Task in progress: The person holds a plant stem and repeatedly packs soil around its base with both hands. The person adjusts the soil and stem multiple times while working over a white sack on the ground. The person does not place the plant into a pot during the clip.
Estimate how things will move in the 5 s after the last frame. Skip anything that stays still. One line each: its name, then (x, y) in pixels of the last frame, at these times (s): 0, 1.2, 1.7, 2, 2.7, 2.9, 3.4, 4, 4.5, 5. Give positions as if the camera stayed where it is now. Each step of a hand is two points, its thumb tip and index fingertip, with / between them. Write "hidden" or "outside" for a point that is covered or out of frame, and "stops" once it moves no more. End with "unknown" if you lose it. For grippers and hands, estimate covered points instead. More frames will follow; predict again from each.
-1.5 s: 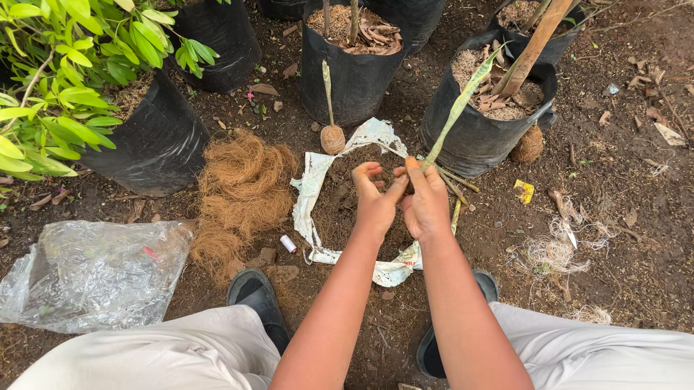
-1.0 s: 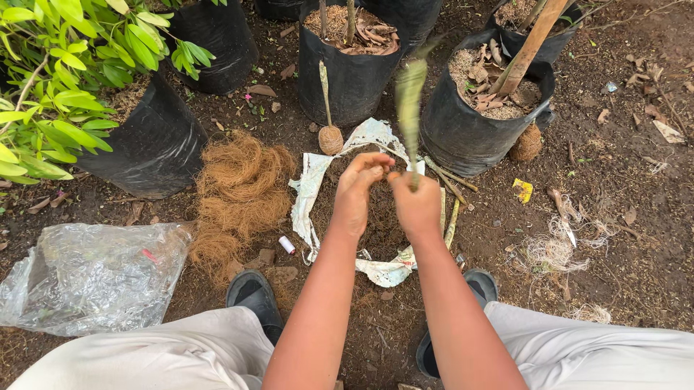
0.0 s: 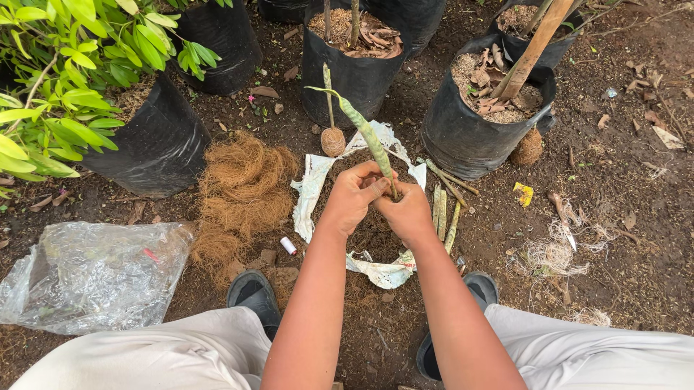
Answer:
green snake plant cutting with soil ball: (372, 141) (359, 159) (359, 159) (374, 155) (387, 131) (381, 130) (348, 128) (309, 158) (307, 168) (335, 164)
left hand: (389, 180)/(393, 175) (390, 181)/(387, 169) (397, 178)/(393, 173) (401, 181)/(400, 166) (401, 186)/(396, 178) (395, 187)/(400, 177) (348, 167)/(355, 167) (314, 172)/(331, 175) (342, 185)/(337, 186) (359, 192)/(357, 188)
right hand: (375, 198)/(377, 197) (411, 166)/(406, 177) (412, 170)/(399, 182) (408, 170)/(391, 179) (384, 196)/(388, 200) (381, 199)/(387, 203) (381, 213)/(385, 194) (375, 207)/(375, 194) (370, 198)/(368, 187) (366, 185)/(363, 188)

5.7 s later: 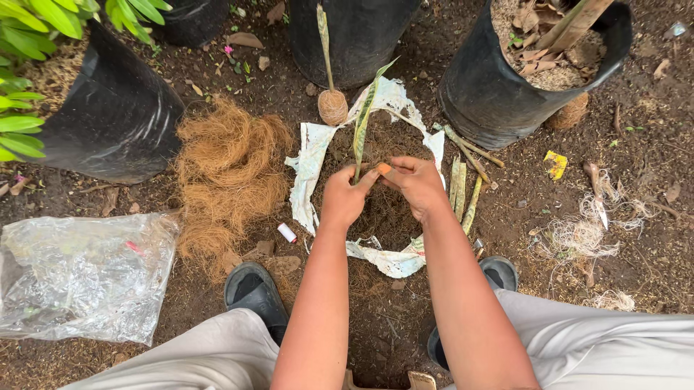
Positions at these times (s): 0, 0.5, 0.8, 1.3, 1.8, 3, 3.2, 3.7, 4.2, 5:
green snake plant cutting with soil ball: (361, 128) (351, 123) (332, 129) (318, 131) (345, 126) (359, 123) (359, 121) (364, 119) (353, 126) (360, 119)
left hand: (375, 172)/(370, 173) (375, 172)/(379, 175) (365, 170)/(374, 171) (358, 164)/(360, 171) (377, 173)/(386, 164) (398, 177)/(399, 186) (397, 174)/(403, 180) (399, 170)/(402, 187) (397, 180)/(401, 183) (382, 158)/(377, 188)
right hand: (385, 170)/(389, 159) (393, 163)/(390, 166) (397, 162)/(392, 164) (398, 163)/(388, 161) (395, 161)/(392, 195) (420, 156)/(404, 165) (423, 156)/(409, 167) (415, 159)/(400, 165) (417, 157)/(407, 163) (406, 175)/(403, 160)

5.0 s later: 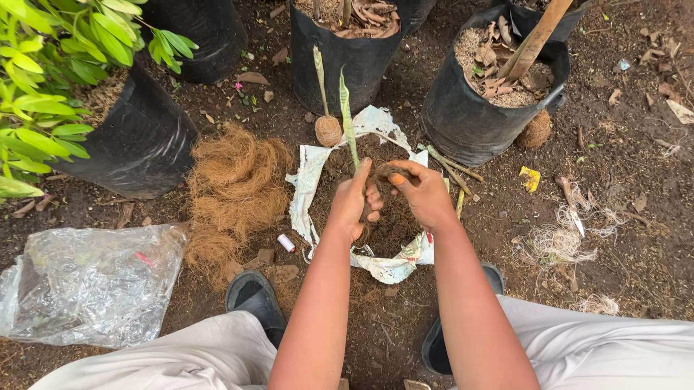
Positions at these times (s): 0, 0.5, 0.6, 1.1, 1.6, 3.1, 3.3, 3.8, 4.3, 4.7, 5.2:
green snake plant cutting with soil ball: (349, 130) (337, 135) (333, 136) (347, 126) (332, 136) (331, 140) (328, 139) (325, 144) (345, 130) (332, 124) (337, 124)
left hand: (368, 162)/(366, 189) (388, 183)/(379, 176) (387, 184)/(377, 173) (388, 178)/(384, 171) (383, 176)/(385, 174) (385, 182)/(381, 183) (379, 183)/(370, 181) (347, 172)/(371, 164) (363, 165)/(370, 151) (347, 156)/(373, 176) (354, 163)/(365, 172)
right hand: (390, 177)/(387, 166) (387, 183)/(391, 186) (386, 181)/(391, 185) (390, 175)/(386, 176) (393, 172)/(389, 174) (403, 163)/(397, 171) (429, 158)/(425, 166) (422, 161)/(422, 157) (390, 183)/(391, 170) (371, 189)/(377, 178) (377, 184)/(373, 175)

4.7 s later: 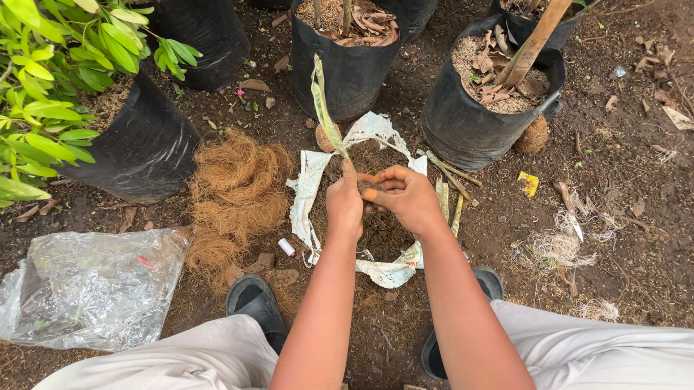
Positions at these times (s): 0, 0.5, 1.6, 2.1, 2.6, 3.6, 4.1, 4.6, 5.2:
green snake plant cutting with soil ball: (331, 130) (335, 130) (321, 141) (355, 165) (349, 139) (339, 173) (312, 167) (338, 181) (404, 182)
left hand: (345, 161)/(371, 180) (352, 168)/(363, 177) (350, 166)/(354, 179) (375, 199)/(371, 198) (371, 198)/(370, 186) (352, 202)/(342, 208) (340, 201)/(333, 204) (352, 210)/(343, 220) (362, 205)/(370, 212)
right hand: (368, 193)/(374, 183) (374, 188)/(371, 180) (371, 191)/(377, 191) (368, 176)/(383, 174) (351, 185)/(371, 153) (357, 178)/(360, 179) (350, 229)/(362, 214) (356, 202)/(366, 202) (381, 190)/(371, 202)

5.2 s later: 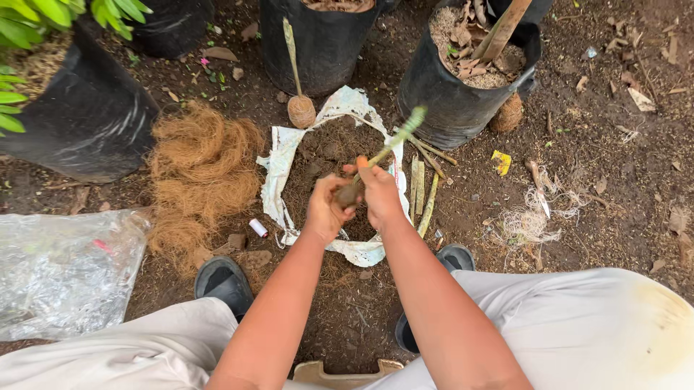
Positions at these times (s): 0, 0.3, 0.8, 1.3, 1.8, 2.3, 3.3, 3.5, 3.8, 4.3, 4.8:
green snake plant cutting with soil ball: (384, 153) (405, 146) (407, 118) (354, 104) (313, 102) (328, 103) (349, 108) (322, 105) (333, 109) (339, 103) (328, 83)
left hand: (340, 176)/(348, 184) (349, 168)/(352, 176) (363, 174)/(363, 178) (342, 154)/(361, 154) (355, 146)/(361, 128) (368, 139)/(373, 137) (376, 153)/(368, 152) (362, 142)/(354, 147) (368, 145)/(357, 151) (360, 134)/(375, 145) (352, 103)/(367, 122)
right hand: (360, 160)/(349, 173) (362, 158)/(359, 172) (364, 144)/(354, 160) (357, 154)/(349, 151) (363, 162)/(360, 166) (366, 166)/(375, 163) (385, 153)/(370, 160) (384, 149)/(370, 157) (386, 153)/(372, 161) (380, 151)/(369, 158) (376, 127)/(361, 132)

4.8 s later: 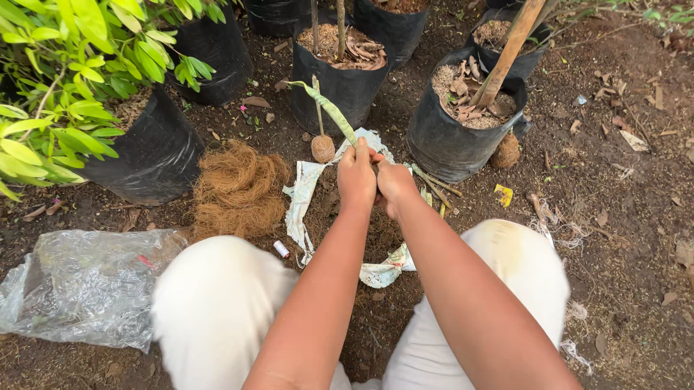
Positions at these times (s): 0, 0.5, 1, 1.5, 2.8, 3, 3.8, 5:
green snake plant cutting with soil ball: (343, 125) (377, 145) (328, 169) (307, 194) (330, 124) (327, 123) (349, 120) (352, 123)
clump of damp soil: hidden hidden hidden hidden (356, 176) (365, 175) (359, 159) (361, 164)
left hand: (363, 141)/(375, 156) (378, 179)/(391, 178) (354, 192)/(360, 191) (323, 213)/(330, 207) (319, 172)/(334, 162) (323, 169)/(338, 159) (344, 161)/(351, 155) (330, 161)/(351, 161)
right hand: (383, 161)/(370, 166) (396, 180)/(383, 182) (376, 182)/(359, 200) (348, 235)/(356, 220) (361, 176)/(356, 177) (361, 172)/(358, 174) (357, 172)/(361, 165) (371, 167)/(365, 160)

